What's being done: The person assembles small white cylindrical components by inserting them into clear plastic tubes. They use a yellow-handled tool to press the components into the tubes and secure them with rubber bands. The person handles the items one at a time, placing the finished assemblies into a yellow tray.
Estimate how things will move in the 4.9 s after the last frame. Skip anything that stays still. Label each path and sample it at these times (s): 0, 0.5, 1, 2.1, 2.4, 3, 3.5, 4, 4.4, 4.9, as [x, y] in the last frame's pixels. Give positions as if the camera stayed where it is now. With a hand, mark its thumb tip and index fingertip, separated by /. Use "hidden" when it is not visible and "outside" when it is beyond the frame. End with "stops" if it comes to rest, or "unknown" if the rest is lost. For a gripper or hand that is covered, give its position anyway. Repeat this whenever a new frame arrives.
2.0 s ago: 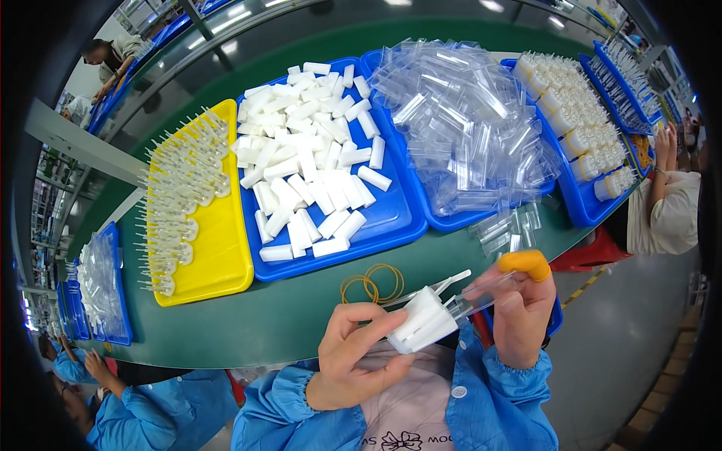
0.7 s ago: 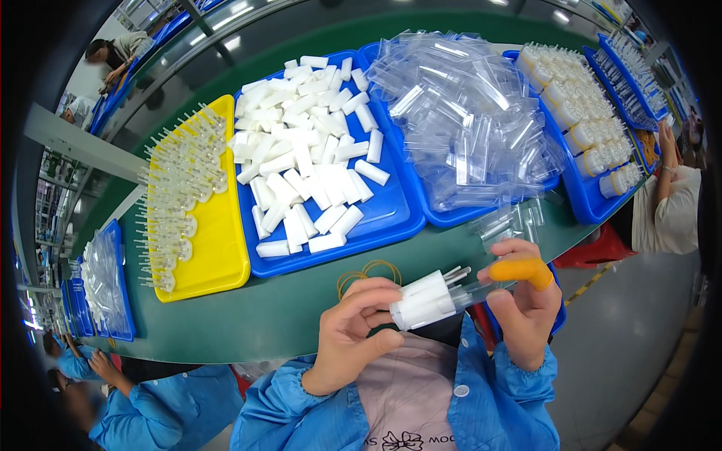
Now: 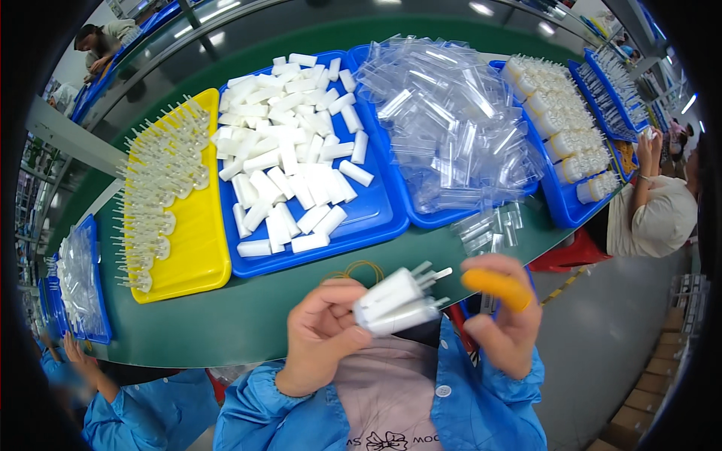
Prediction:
white pronged cylindrical assembly: [394, 303] [365, 290] [394, 307] [413, 326] [408, 298] [421, 328] [418, 324] [356, 284] [358, 285] [416, 319]
clear plastic sleeve: hidden [506, 251] [505, 290] [466, 320] [455, 296] [430, 339] [425, 334] hidden hidden hidden
clear plastic sleeve: hidden hidden hidden [502, 261] [502, 261] [502, 261] [502, 261] [502, 261] [512, 261] [500, 295]
left hand: [369, 335]/[360, 293] [339, 321]/[331, 280] [371, 344]/[358, 299] [395, 363]/[405, 329] [391, 334]/[382, 294] [398, 365]/[386, 320] [397, 356]/[384, 316] [316, 307]/[322, 273] [320, 307]/[327, 274] [397, 353]/[384, 322]
right hand: [463, 318]/[468, 285] [488, 282]/[477, 267] [502, 301]/[533, 242] [468, 338]/[488, 288] [471, 301]/[480, 276] [455, 343]/[468, 326] [441, 337]/[451, 319] [512, 288]/[523, 265] [515, 278]/[523, 261] [521, 288]/[512, 269]

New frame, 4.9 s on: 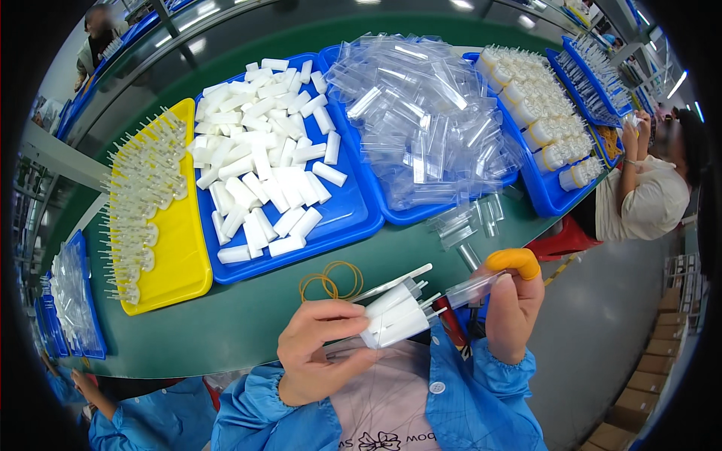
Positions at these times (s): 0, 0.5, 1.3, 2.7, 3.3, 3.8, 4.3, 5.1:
white pronged cylindrical assembly: [395, 317] [401, 319] [405, 331] [219, 315] [342, 342] [323, 316] [267, 303] [258, 299]
clear plastic sleeve: [474, 289] [453, 302] [423, 330] hidden hidden hidden hidden hidden
yellow rubber band: [319, 291] [319, 291] [319, 291] [319, 291] [360, 314] [341, 319] [324, 347] [269, 305]
left hand: [379, 351]/[361, 321] [386, 355]/[371, 326] [394, 368]/[389, 310] [224, 321]/[236, 277] [357, 346]/[346, 316] [346, 329]/[334, 292] [261, 304]/[299, 251] [264, 315]/[277, 248]
right hand: [501, 279]/[491, 260] [472, 295]/[469, 274] [457, 319]/[455, 301] [336, 295]/[338, 274] [342, 309]/[340, 293] [353, 337]/[353, 328] [390, 379]/[381, 364] [393, 309]/[391, 285]

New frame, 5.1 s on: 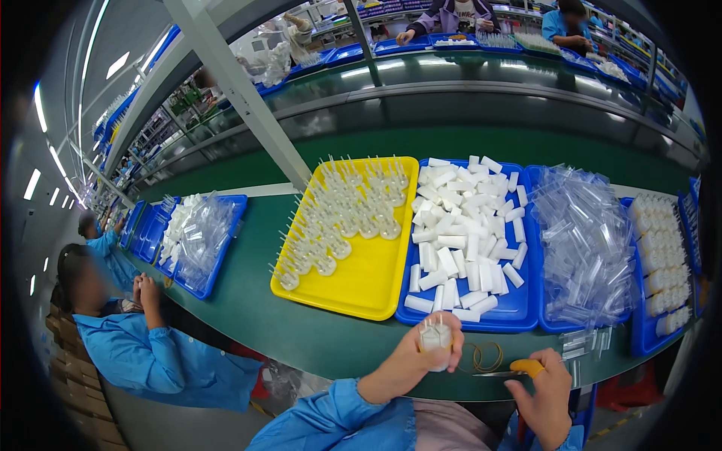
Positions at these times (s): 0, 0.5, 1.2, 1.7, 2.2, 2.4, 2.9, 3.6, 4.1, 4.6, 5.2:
white pronged cylindrical assembly: [435, 342] [436, 339] [447, 348] [468, 377] [473, 382] [468, 378] [465, 378] [457, 374] [465, 378] [453, 377] [453, 379]
yellow rubber band: [435, 350] [438, 342] [446, 357] [459, 380] [462, 385] [457, 382] [455, 382] [443, 377] [455, 390] [436, 386] [447, 389]
metal tweezers: [499, 373] [546, 362] [559, 359] [545, 372] [532, 377] [543, 366] [541, 364] [528, 367] [538, 354] [519, 354] [544, 350]
left hand: [443, 354]/[463, 312] [435, 338]/[457, 308] [442, 347]/[466, 319] [479, 399]/[494, 353] [483, 403]/[496, 354] [481, 399]/[493, 355] [475, 399]/[490, 359] [463, 392]/[480, 368] [465, 390]/[474, 353] [454, 390]/[463, 354] [450, 362]/[478, 366]
right hand: [511, 389]/[521, 370] [532, 383]/[539, 363] [541, 362]/[541, 362] [541, 369]/[528, 373] [523, 370]/[513, 373] [533, 362]/[522, 363] [530, 359]/[518, 360] [496, 365]/[497, 362] [523, 355]/[515, 351] [507, 356]/[497, 359] [528, 349]/[518, 349]

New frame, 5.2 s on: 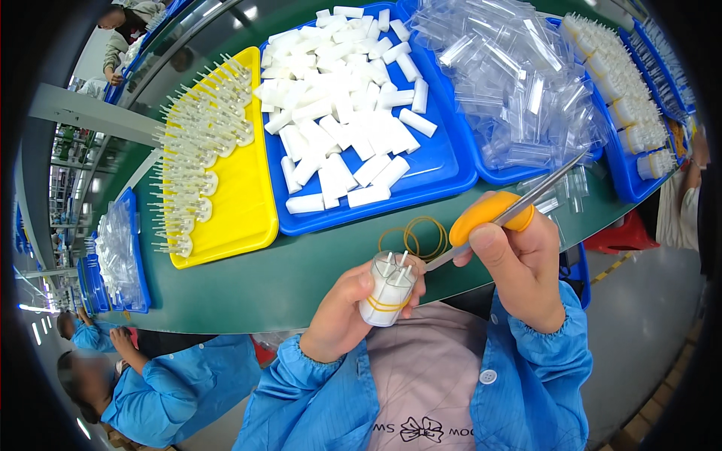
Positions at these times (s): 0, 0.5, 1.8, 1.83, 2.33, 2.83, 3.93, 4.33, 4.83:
white pronged cylindrical assembly: [387, 292] [393, 289] [403, 286] [403, 287] [402, 291] [397, 294] [406, 301] [398, 287] [361, 265]
yellow rubber band: [386, 306] [393, 297] [394, 296] [395, 297] [392, 300] [398, 309] [407, 314] [398, 295] [362, 264]
metal tweezers: [504, 214] [488, 210] [477, 223] [476, 223] [482, 225] [500, 220] [479, 229] [525, 224] [465, 233]
left hand: [368, 273]/[418, 259] [366, 277]/[420, 245] [424, 306]/[414, 247] [424, 305]/[415, 247] [422, 307]/[414, 250] [385, 293]/[421, 258] [391, 297]/[430, 270] [369, 266]/[418, 243] [325, 246]/[380, 221]
right hand: [474, 229]/[460, 230] [463, 227]/[448, 225] [453, 237]/[441, 240] [452, 238]/[440, 241] [441, 254]/[433, 249] [483, 228]/[468, 224] [449, 256]/[437, 257] [501, 231]/[496, 224] [478, 261]/[485, 227]

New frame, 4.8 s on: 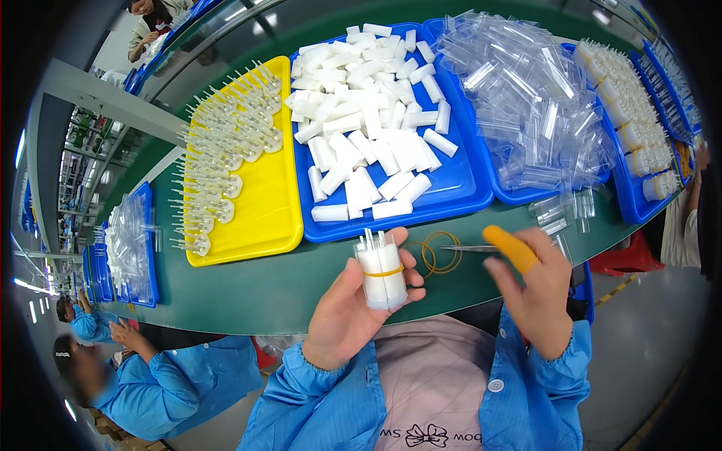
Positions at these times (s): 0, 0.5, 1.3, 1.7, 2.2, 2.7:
white pronged cylindrical assembly: [381, 274] [415, 289] [423, 305] [422, 299] [424, 296] [426, 292]
yellow rubber band: [382, 273] [415, 288] [423, 304] [422, 302] [425, 300] [427, 296]
left hand: [349, 254]/[401, 234] [390, 280]/[431, 261] [415, 309]/[440, 267] [408, 308]/[437, 263] [406, 303]/[440, 259] [406, 293]/[441, 255]
right hand: [490, 274]/[498, 243] [418, 322]/[420, 258] [432, 330]/[427, 270] [430, 333]/[430, 267] [428, 335]/[433, 262] [428, 332]/[433, 259]

